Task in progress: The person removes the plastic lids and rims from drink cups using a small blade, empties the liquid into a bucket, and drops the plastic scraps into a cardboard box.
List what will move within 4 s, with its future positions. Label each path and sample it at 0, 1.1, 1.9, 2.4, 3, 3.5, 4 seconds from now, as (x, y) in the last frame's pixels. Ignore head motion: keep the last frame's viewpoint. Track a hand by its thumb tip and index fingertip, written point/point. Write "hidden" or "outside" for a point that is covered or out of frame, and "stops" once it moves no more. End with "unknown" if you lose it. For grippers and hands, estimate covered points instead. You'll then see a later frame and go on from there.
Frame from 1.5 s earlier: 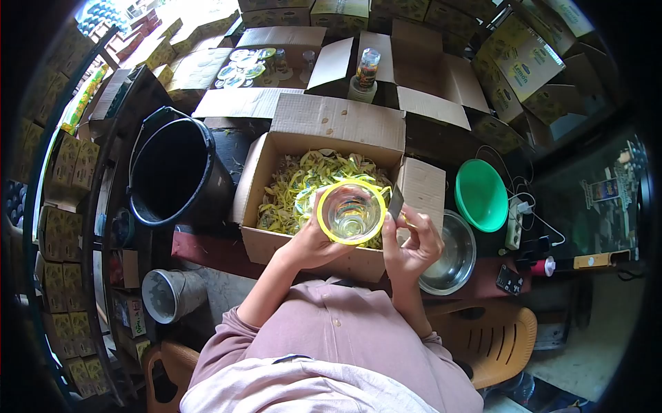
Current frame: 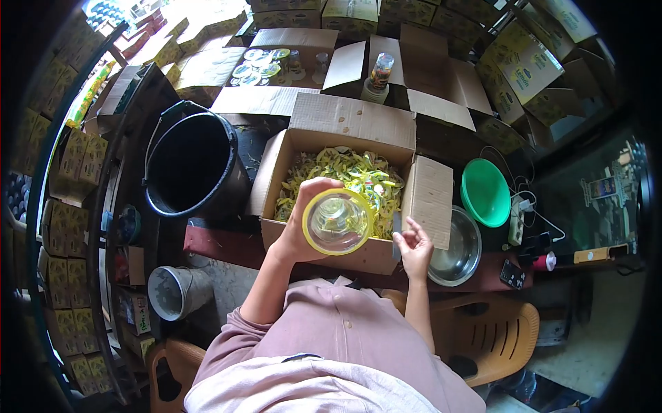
clear plastic cup with yellow rim: (337, 221) (287, 204) (285, 198) (295, 198) (298, 199) stops
small metal blade: (397, 229) (297, 192) (353, 180) (308, 177) stops
left hand: (355, 240)/(335, 186) (294, 241)/(287, 175) (301, 234)/(290, 168) (309, 231)/(302, 173) (304, 234)/(308, 176) (304, 229)/(306, 169) (308, 232)/(312, 175)
right hand: (396, 235)/(407, 218) (324, 212)/(328, 204) (364, 199)/(374, 191) (331, 202)/(332, 190) (330, 200)/(329, 186) (333, 201)/(337, 193) (331, 200)/(334, 189)

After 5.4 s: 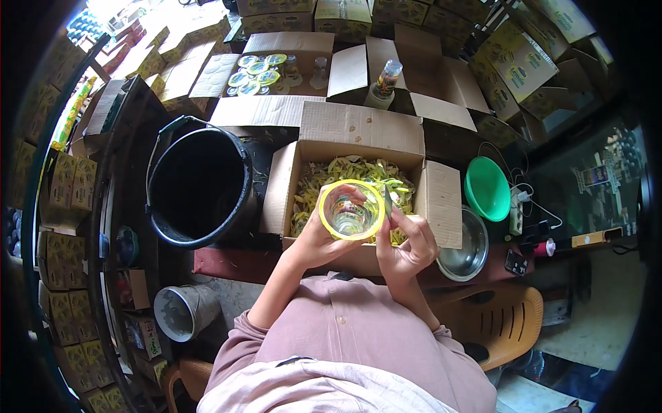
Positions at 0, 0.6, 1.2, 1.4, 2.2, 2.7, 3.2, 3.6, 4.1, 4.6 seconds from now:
clear plastic cup with yellow rim: (351, 211) (357, 215) (340, 203) (329, 197) (216, 187) (219, 189) (220, 184) (300, 179) (385, 135) (388, 71)
small metal blade: (388, 202) (393, 196) (422, 239) stops
left hand: (367, 240)/(354, 187) (367, 245)/(363, 196) (345, 204)/(337, 173) (323, 192)/(321, 163) (200, 194)/(211, 179) (202, 197)/(208, 182) (195, 188)/(213, 167) (271, 170)/(299, 160) (309, 164)/(338, 163) (178, 183)/(176, 177)
right hand: (383, 219)/(391, 207) (393, 213)/(399, 201) (421, 237)/(437, 226) (422, 240)/(438, 229) (342, 198)/(343, 173) (344, 211)/(351, 214) (353, 213)/(354, 197) (366, 208)/(359, 189) (397, 151)/(413, 133) (384, 68)/(394, 58)

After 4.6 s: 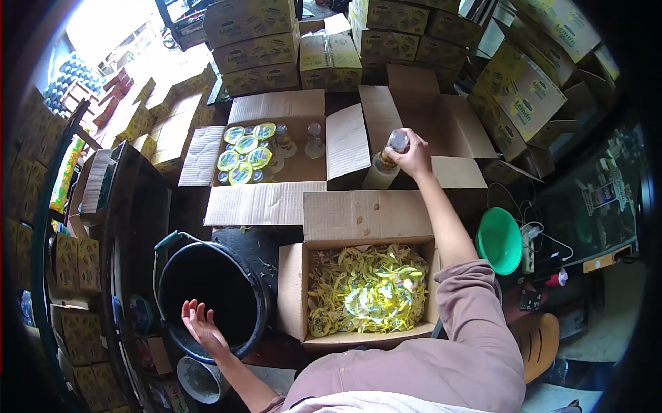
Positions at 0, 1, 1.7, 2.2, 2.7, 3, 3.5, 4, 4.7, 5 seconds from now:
small metal blade: (438, 328) (438, 328) (438, 328) (438, 328) (438, 328) (438, 328) (442, 314) (443, 322) (442, 321) (457, 328)
lemon drink cup with yellow lid: (314, 140) (314, 140) (311, 144) (310, 205) (249, 369) (201, 335) (204, 329) (204, 327) stops
left hand: (190, 311)/(185, 301) (200, 313)/(180, 311) (210, 301)/(191, 298) (229, 318)/(204, 310) (253, 378)/(245, 357) (217, 338)/(205, 328) (217, 334)/(206, 323) (217, 331)/(204, 320) (216, 326)/(201, 311) (222, 327)/(206, 312)
right hand: (388, 147)/(398, 133) (227, 283)/(233, 280) (309, 138)/(307, 131) (337, 214)/(336, 206) (366, 350)/(373, 342) (459, 326)/(467, 323) (458, 311)/(469, 315) (451, 314)/(451, 311) (441, 320)/(454, 318) (457, 324)/(465, 317)

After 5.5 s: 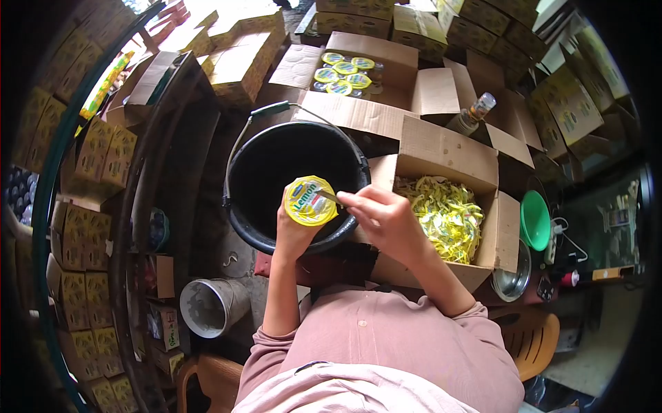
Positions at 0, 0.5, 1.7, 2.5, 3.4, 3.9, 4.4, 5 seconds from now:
small metal blade: (329, 196) (318, 200) (321, 206) (321, 207) (388, 192) (378, 177) (376, 165) (407, 199)
lemon drink cup with yellow lid: (310, 202) (310, 203) (312, 209) (316, 209) (279, 208) (280, 210) (280, 210) (288, 199)
left hand: (333, 213)/(312, 187) (332, 214)/(311, 186) (333, 226)/(318, 190) (336, 226)/(320, 188) (296, 212)/(294, 185) (291, 215)/(289, 192) (294, 213)/(291, 191) (301, 210)/(291, 180)
right hand: (359, 211)/(343, 194) (334, 220)/(319, 202) (346, 206)/(322, 210) (333, 214)/(322, 215) (387, 201)/(395, 186) (382, 184)/(383, 173) (381, 171)/(383, 160) (405, 204)/(410, 193)

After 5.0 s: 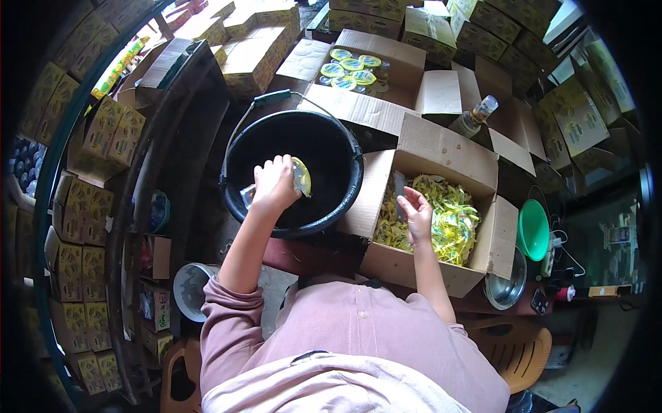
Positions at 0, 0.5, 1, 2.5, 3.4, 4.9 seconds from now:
small metal blade: (400, 193) (392, 169) (392, 190) (408, 198) (341, 163) (328, 157)
lemon drink cup with yellow lid: (281, 183) (279, 185) (279, 179) (303, 161) (320, 175) (315, 173)
left hand: (294, 194)/(286, 165) (292, 195)/(281, 167) (291, 190)/(283, 165) (315, 168)/(301, 147) (332, 188)/(311, 160) (326, 188)/(311, 163)
right hand: (398, 197)/(403, 187) (393, 176)/(401, 165) (391, 194)/(398, 184) (406, 203)/(413, 193) (359, 170)/(352, 162) (343, 163)/(323, 144)

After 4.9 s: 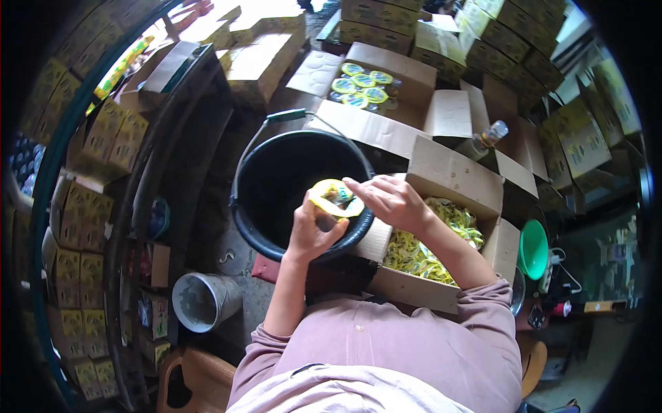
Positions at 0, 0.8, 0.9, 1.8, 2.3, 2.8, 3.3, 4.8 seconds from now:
clear plastic cup with yellow rim: (493, 134) (493, 134) (493, 134) (493, 134) (494, 132) (507, 151) (537, 185) hidden
small metal blade: (350, 190) (368, 191) (365, 191) (366, 179) (343, 172) (341, 173) (343, 171) (364, 169)
lemon drink cup with yellow lid: (334, 203) (340, 206) (338, 205) (329, 200) (313, 195) (310, 196) (311, 195) (337, 191)
stack of nested empty cups: (478, 146) (478, 146) (478, 146) (478, 146) (480, 145) (485, 154) (512, 159) (504, 133)
left hand: (345, 220)/(330, 192) (349, 221)/(343, 193) (350, 223)/(343, 193) (349, 212)/(337, 187) (331, 210)/(314, 180) (329, 212)/(310, 182) (329, 211)/(312, 181) (352, 202)/(338, 173)
right hand: (364, 196)/(347, 178) (384, 200)/(368, 178) (380, 199)/(363, 177) (440, 190)/(457, 161) (494, 133)/(507, 112) (505, 149)/(515, 141) (545, 187)/(547, 189) (447, 167)/(456, 152)

